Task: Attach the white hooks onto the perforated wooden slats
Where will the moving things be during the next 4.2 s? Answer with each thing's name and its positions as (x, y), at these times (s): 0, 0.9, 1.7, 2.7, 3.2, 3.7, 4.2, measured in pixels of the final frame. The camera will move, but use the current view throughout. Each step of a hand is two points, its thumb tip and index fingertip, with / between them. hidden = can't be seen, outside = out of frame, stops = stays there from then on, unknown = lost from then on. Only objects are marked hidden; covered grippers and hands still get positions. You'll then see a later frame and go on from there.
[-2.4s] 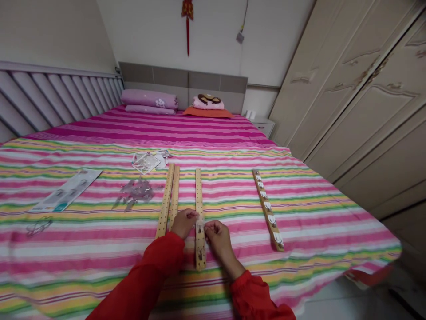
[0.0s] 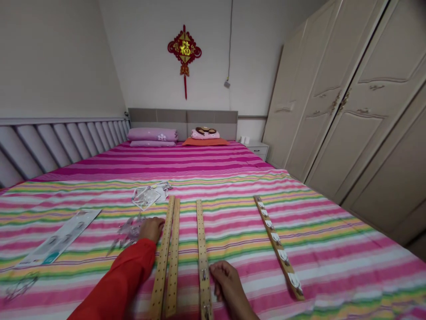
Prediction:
clear adhesive hook: hidden (210, 286) (209, 287) (203, 249) stops
right hand: (211, 264)/(212, 272) (217, 268)/(210, 278) (215, 283)/(213, 283) (207, 248)/(208, 249) (207, 247)/(208, 248) (206, 248)/(209, 247) (206, 251)/(209, 248)

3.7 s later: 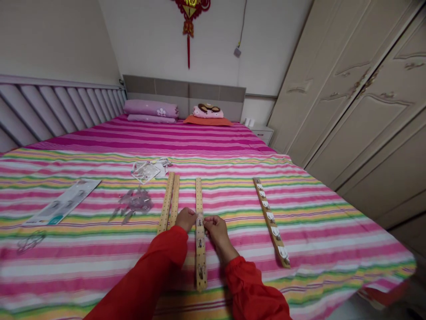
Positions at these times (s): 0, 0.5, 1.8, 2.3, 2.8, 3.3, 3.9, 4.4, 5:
clear adhesive hook: hidden hidden (123, 217) (129, 223) (149, 223) (179, 239) (194, 227) (202, 202) (200, 202)
left hand: (197, 215)/(194, 215) (201, 213)/(195, 215) (128, 219)/(124, 220) (123, 226)/(120, 226) (143, 230)/(139, 227) (175, 236)/(172, 234) (191, 229)/(187, 223) (203, 197)/(197, 196) (199, 199)/(195, 199)
right hand: (203, 220)/(206, 220) (202, 223)/(206, 220) (207, 221)/(207, 223) (206, 222)/(207, 223) (206, 222)/(208, 222) (200, 230)/(199, 228) (201, 231)/(201, 229) (205, 203)/(207, 204) (204, 203)/(204, 205)

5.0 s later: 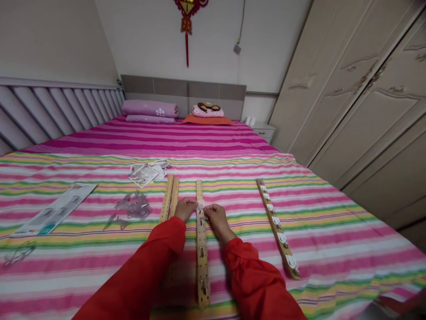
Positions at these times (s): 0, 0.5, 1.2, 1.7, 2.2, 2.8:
left hand: (200, 204)/(196, 203) (198, 205)/(196, 204) (199, 203)/(195, 209) (198, 201)/(194, 206) (196, 192)/(194, 203) (119, 232)/(119, 228)
right hand: (205, 208)/(205, 210) (204, 209)/(205, 211) (203, 211)/(206, 209) (204, 214)/(207, 209) (206, 211)/(207, 212) (211, 225)/(211, 223)

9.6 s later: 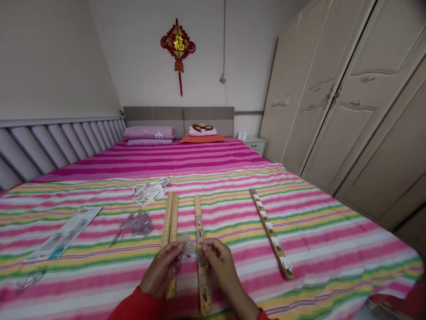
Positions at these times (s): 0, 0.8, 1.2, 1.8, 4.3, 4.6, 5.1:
clear adhesive hook: (187, 246) (198, 210) stops
clear adhesive hook: hidden hidden hidden hidden hidden (163, 243) (193, 233)
left hand: (185, 245)/(183, 243) (198, 209)/(194, 210) stops
right hand: (202, 244)/(200, 247) (201, 210)/(203, 214) (202, 208)/(203, 210) (202, 210)/(203, 211) (212, 229)/(214, 234) (190, 238)/(191, 238) (197, 233)/(199, 238)

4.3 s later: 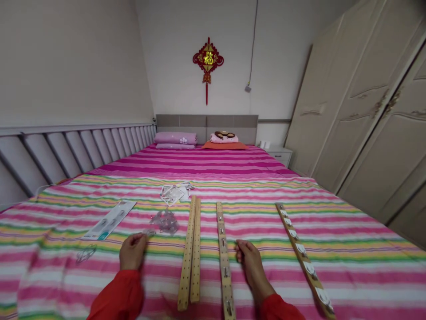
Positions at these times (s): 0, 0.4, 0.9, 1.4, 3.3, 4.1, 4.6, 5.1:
clear adhesive hook: hidden (192, 244) (220, 239) (221, 208) stops
right hand: (237, 239)/(238, 244) (218, 245)/(217, 245) (224, 241)/(225, 246) (224, 211)/(225, 218) (222, 211)/(225, 212) unknown

